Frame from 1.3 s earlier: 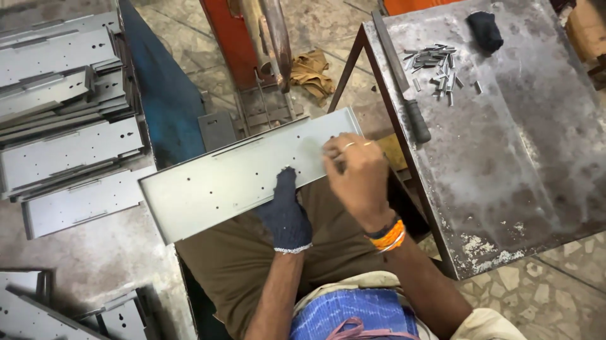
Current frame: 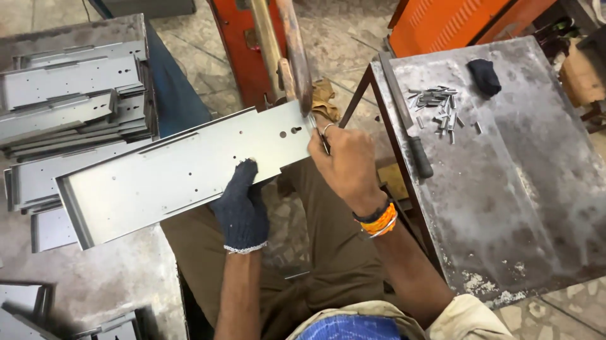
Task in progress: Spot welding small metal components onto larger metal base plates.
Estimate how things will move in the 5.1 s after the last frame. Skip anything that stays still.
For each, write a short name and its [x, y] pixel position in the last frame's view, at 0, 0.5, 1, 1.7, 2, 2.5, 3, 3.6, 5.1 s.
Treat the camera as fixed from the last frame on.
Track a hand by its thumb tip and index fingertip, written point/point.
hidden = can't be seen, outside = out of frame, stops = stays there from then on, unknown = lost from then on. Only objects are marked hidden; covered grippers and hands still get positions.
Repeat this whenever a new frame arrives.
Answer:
grey metal base plate with holes: [187, 176] [167, 175] [165, 149] [159, 156] [102, 270] outside outside outside hidden
grey metal base plate with holes: [57, 227] [57, 227] [57, 227] [57, 227] [57, 227] [57, 227] [57, 227] [74, 209] [309, 162]
small flat metal strip: [323, 142] [315, 146] [317, 134] [314, 141] [270, 179] [203, 237] [210, 225] [231, 185] [450, 140]
left hand: [249, 185]/[252, 165] [245, 189]/[246, 173] [241, 167]/[243, 144] [239, 169]/[240, 150] [185, 208]/[180, 201] [127, 301]/[137, 299] [137, 214]/[140, 220] [124, 217]/[111, 207] [288, 180]/[279, 168]
right hand: [311, 133]/[317, 130] [304, 142]/[318, 149] [305, 128]/[317, 129] [304, 139]/[310, 137] [248, 187]/[258, 189] [217, 239]/[220, 236] [222, 228]/[225, 226] [241, 191]/[240, 196] [444, 139]/[456, 133]

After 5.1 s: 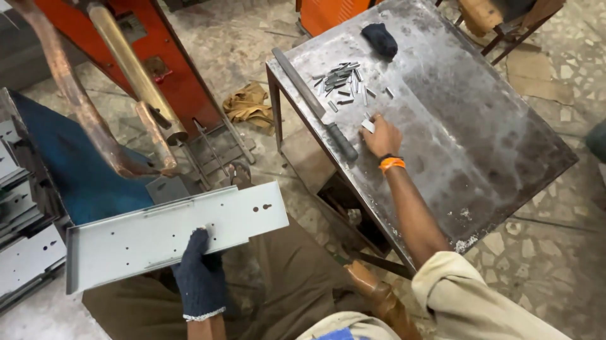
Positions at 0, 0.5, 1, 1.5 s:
grey metal base plate with holes: [178, 236] [196, 233] [200, 225] [207, 217]
bunch of small metal pieces: [343, 81] [346, 89] [353, 116] [351, 113]
left hand: [199, 237]/[187, 226] [212, 246]/[211, 235] [222, 241]/[219, 230] [242, 236]/[239, 215]
right hand: [362, 127]/[372, 117] [338, 105]/[330, 84] [357, 124]/[359, 116] [355, 115]/[357, 111]

